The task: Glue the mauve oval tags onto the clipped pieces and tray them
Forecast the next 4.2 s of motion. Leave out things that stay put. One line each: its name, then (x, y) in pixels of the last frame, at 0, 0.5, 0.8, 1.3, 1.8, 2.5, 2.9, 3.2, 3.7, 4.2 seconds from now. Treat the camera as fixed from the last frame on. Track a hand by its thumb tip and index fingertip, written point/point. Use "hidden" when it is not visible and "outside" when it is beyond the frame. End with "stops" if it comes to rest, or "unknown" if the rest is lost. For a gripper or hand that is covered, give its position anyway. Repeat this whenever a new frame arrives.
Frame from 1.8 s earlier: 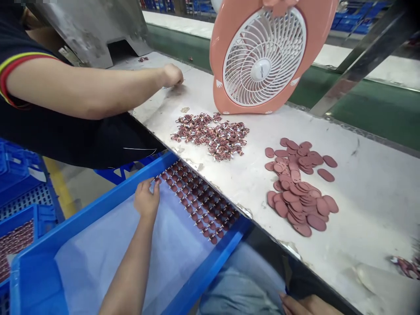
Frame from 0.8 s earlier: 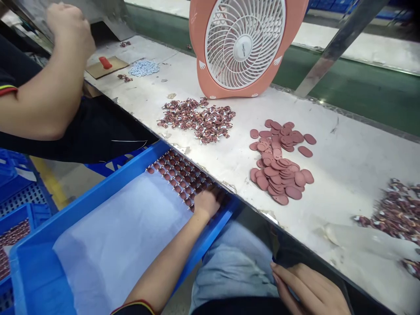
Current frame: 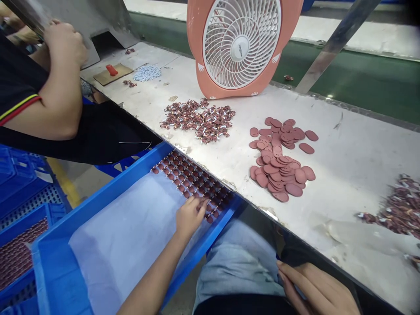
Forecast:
translucent glue bottle: (364, 241) (364, 241) (364, 241) (364, 241) (364, 241) outside outside outside outside hidden
mauve oval tag: hidden hidden hidden hidden hidden hidden (378, 299) outside (341, 278) (372, 310)
left hand: (207, 202)/(205, 202) (203, 219)/(201, 217) (198, 216)/(195, 213) (201, 214)/(196, 213) (201, 210)/(201, 205) (260, 213)/(276, 214) (371, 304)/(365, 279) outside (349, 297)/(335, 258) outside/(362, 284)
right hand: (287, 276)/(278, 266) (287, 280)/(279, 270) (288, 279)/(280, 272) (288, 278)/(280, 269) (382, 294)/(404, 295) (399, 274)/(387, 251) (411, 305)/(389, 276) outside/(381, 279) outside/(416, 282) unknown

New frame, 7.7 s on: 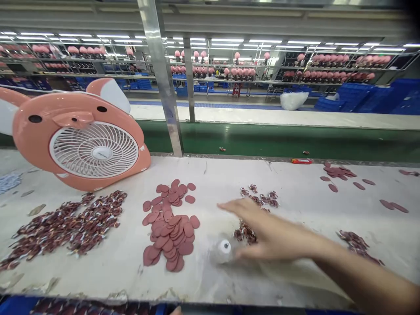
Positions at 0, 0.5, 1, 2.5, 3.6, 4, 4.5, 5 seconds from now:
small maroon and white clipped piece: (222, 150) (239, 177) (277, 242) hidden hidden hidden hidden hidden

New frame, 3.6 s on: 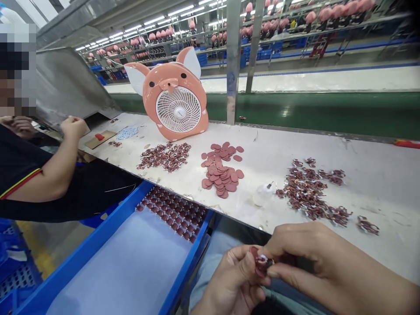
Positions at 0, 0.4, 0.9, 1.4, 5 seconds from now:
mauve oval tag: (258, 262) (255, 259) (255, 255) (254, 259) (138, 207)
small maroon and white clipped piece: (264, 262) (263, 258) (262, 255) (260, 257) (138, 209)
left hand: (253, 253)/(262, 260) (252, 249)/(257, 255) (252, 247)/(257, 252) (246, 249)/(255, 252) (140, 207)/(137, 206)
right hand: (271, 269)/(267, 281) (272, 266)/(266, 270) (271, 263)/(263, 266) (271, 277)/(254, 253) unknown

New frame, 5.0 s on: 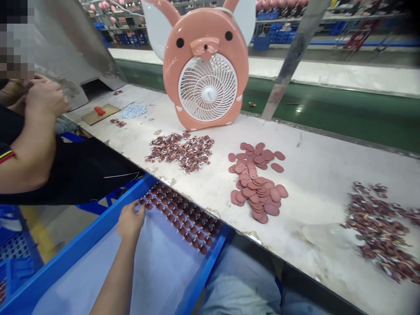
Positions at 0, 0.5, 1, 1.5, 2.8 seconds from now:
left hand: (143, 204)/(138, 201) (260, 230)/(265, 211) (252, 227)/(255, 218) (258, 212)/(262, 209) outside

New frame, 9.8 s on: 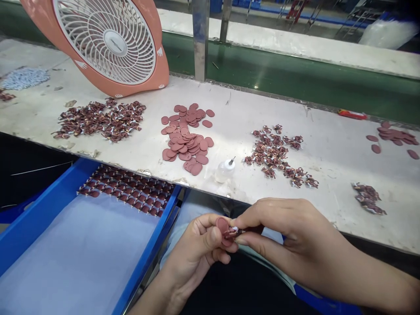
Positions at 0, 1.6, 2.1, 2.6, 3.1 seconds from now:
mauve oval tag: (224, 231) (220, 232) (217, 227) (216, 224) (215, 223)
small maroon and white clipped piece: (233, 232) (227, 247) (223, 236) (218, 226) (218, 225)
left hand: (220, 229)/(226, 232) (214, 236)/(223, 232) (212, 227)/(220, 235) (206, 221)/(219, 226) (209, 218)/(216, 221)

